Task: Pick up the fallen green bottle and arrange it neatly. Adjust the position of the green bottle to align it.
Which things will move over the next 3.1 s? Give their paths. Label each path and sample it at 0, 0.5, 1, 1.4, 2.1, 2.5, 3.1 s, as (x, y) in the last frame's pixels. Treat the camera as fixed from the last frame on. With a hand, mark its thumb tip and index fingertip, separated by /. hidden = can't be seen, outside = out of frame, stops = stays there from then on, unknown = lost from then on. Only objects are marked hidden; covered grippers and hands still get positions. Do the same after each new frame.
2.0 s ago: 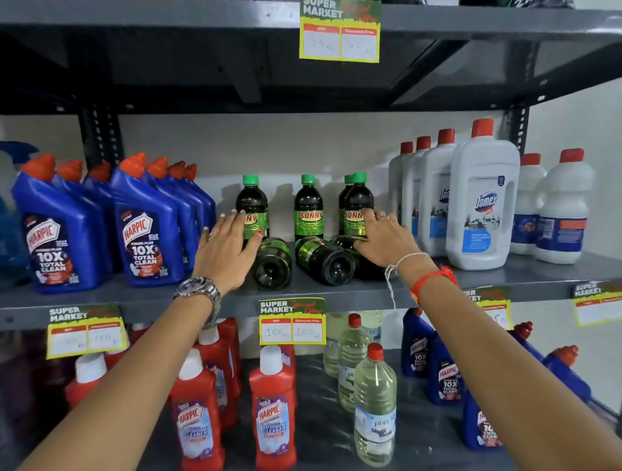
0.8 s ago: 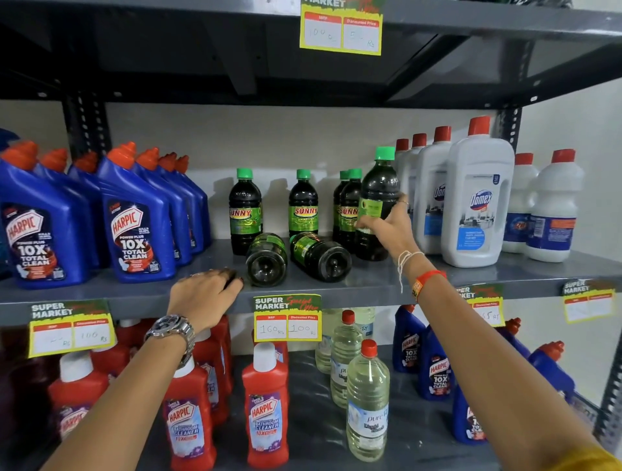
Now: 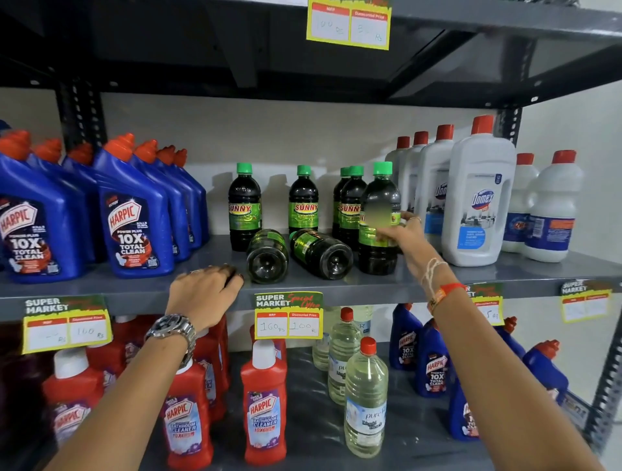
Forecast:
dark Sunny bottle with green cap: (320, 253) (320, 253) (320, 253) (320, 253) (317, 255) (310, 198) (311, 220)
right hand: (374, 237)/(396, 218) (363, 238)/(393, 221) (352, 242)/(386, 224) (359, 218)/(400, 190) (294, 252)/(315, 234) (290, 201)/(337, 171) (284, 237)/(338, 195)

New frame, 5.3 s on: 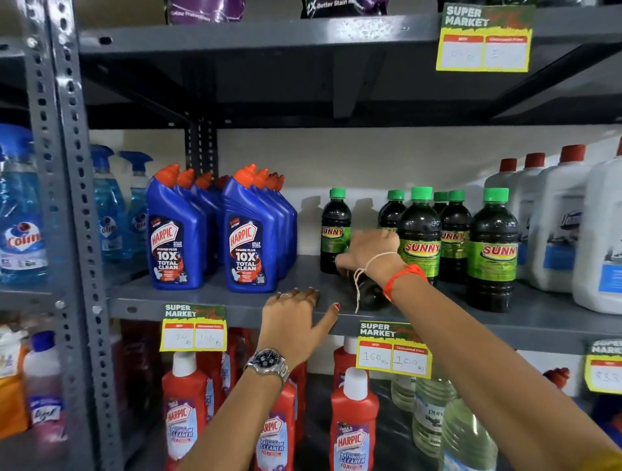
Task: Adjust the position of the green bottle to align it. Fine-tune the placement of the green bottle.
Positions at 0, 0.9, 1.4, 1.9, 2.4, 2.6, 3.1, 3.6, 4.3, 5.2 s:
dark Sunny bottle with green cap: (492, 252) (492, 252) (492, 252) (492, 252) (492, 252) (492, 252) (492, 252) (492, 252) (493, 242) (475, 247)
dark Sunny bottle with green cap: (419, 243) (419, 243) (419, 243) (419, 243) (419, 243) (419, 243) (416, 247) (405, 245) stops
dark Sunny bottle with green cap: (367, 282) (343, 246) stops
left hand: (337, 305)/(319, 296) (336, 306)/(318, 297) (337, 305)/(319, 293) (337, 306)/(320, 291) (337, 305)/(318, 291) (339, 299)/(313, 271) (358, 281)/(342, 265) (353, 282)/(335, 264) (352, 297)/(315, 268) (348, 309)/(319, 310)
right hand: (340, 257)/(358, 247) (317, 263)/(373, 213) (319, 264)/(359, 237) (321, 263)/(356, 241) (337, 263)/(375, 230) (401, 263)/(429, 242) (405, 286)/(429, 263) (395, 282)/(416, 259) (470, 278)/(497, 265) (459, 288)/(486, 266)

